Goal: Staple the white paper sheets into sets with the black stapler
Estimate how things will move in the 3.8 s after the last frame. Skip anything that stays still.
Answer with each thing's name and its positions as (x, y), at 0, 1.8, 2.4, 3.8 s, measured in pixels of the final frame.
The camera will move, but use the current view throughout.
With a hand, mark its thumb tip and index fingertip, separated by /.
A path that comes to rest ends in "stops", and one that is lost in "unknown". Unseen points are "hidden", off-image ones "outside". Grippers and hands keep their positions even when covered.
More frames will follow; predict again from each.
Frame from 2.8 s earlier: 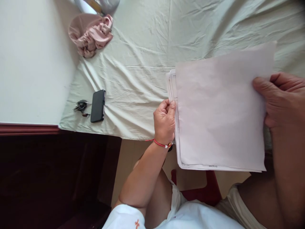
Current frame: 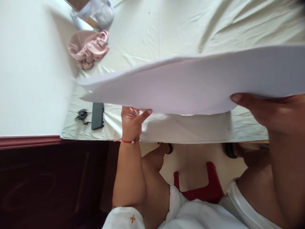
stack of white paper sheets: (191, 86) (213, 134) (237, 143) (235, 142)
left hand: (156, 111)/(144, 102) (181, 131)/(181, 138) (184, 114)/(180, 116) (169, 102)/(183, 96)
right hand: (231, 99)/(243, 81) (236, 117)/(229, 113) (246, 118)/(239, 119) (244, 110)/(238, 112)

